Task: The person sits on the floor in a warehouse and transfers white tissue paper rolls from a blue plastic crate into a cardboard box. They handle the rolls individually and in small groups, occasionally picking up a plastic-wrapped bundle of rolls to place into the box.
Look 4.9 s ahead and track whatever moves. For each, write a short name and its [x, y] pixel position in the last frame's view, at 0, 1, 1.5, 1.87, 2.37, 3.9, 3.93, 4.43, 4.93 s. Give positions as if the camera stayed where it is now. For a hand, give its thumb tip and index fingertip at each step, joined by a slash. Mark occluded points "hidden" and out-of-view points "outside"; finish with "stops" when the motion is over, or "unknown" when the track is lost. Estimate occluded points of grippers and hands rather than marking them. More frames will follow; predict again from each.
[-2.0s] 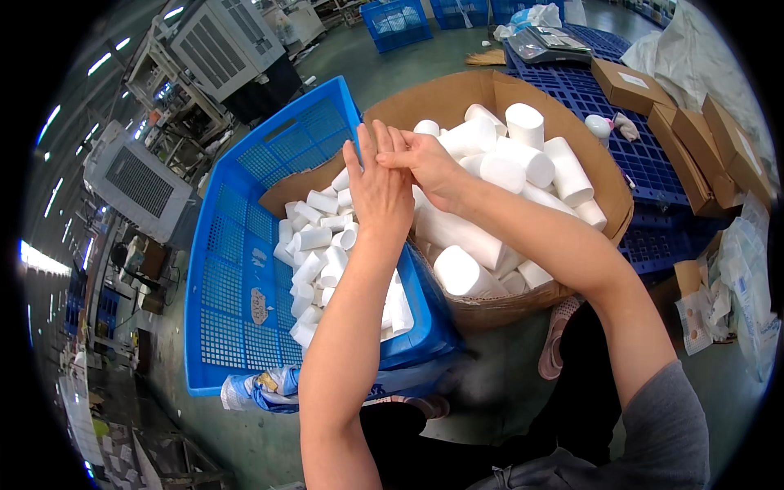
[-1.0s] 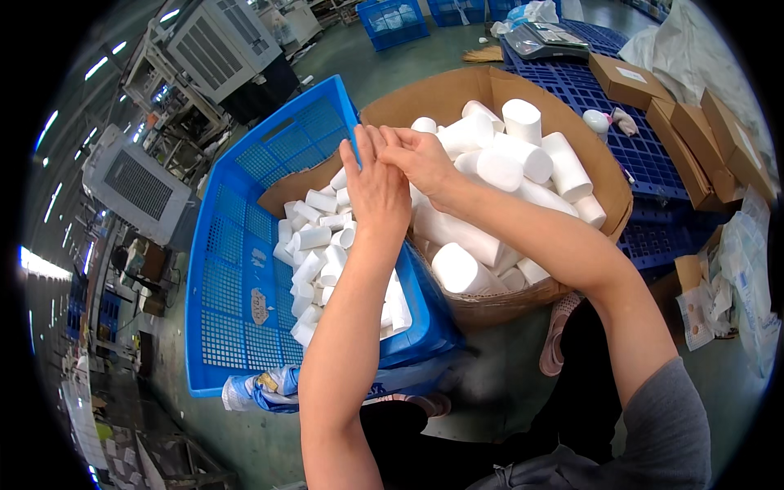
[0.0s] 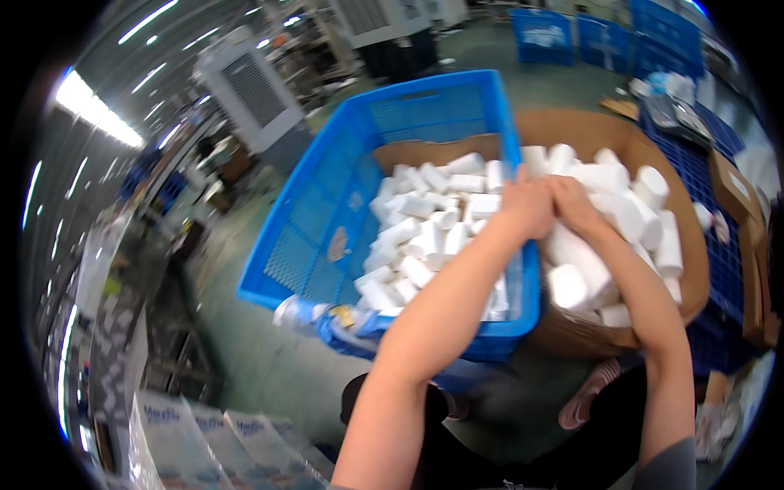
left hand: [545, 211]/[542, 193] [547, 193]/[542, 150] [546, 213]/[538, 188] [548, 213]/[537, 185] [548, 214]/[538, 186] [546, 214]/[537, 187] [546, 214]/[537, 187] [540, 212]/[530, 201] [542, 213]/[532, 194]
right hand: [549, 182]/[539, 194] [544, 164]/[532, 160] [541, 172]/[531, 192] [544, 172]/[538, 197] [544, 171]/[538, 198] [543, 172]/[538, 199] [542, 172]/[537, 199] [534, 177]/[526, 199] [538, 177]/[529, 200]

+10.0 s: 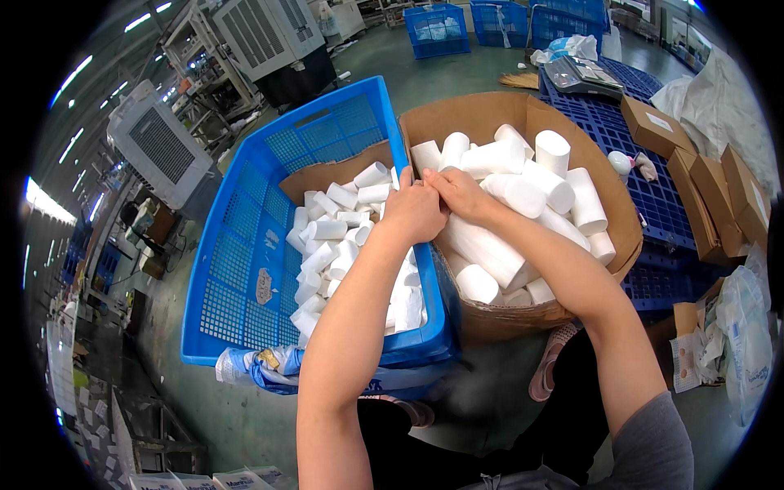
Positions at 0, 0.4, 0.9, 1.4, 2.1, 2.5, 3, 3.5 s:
right hand: [428, 172]/[427, 198] [428, 172]/[427, 197] [428, 172]/[427, 198] [428, 172]/[428, 198] [428, 172]/[428, 198] [429, 171]/[428, 198] [429, 172]/[427, 197] [418, 140]/[406, 125]

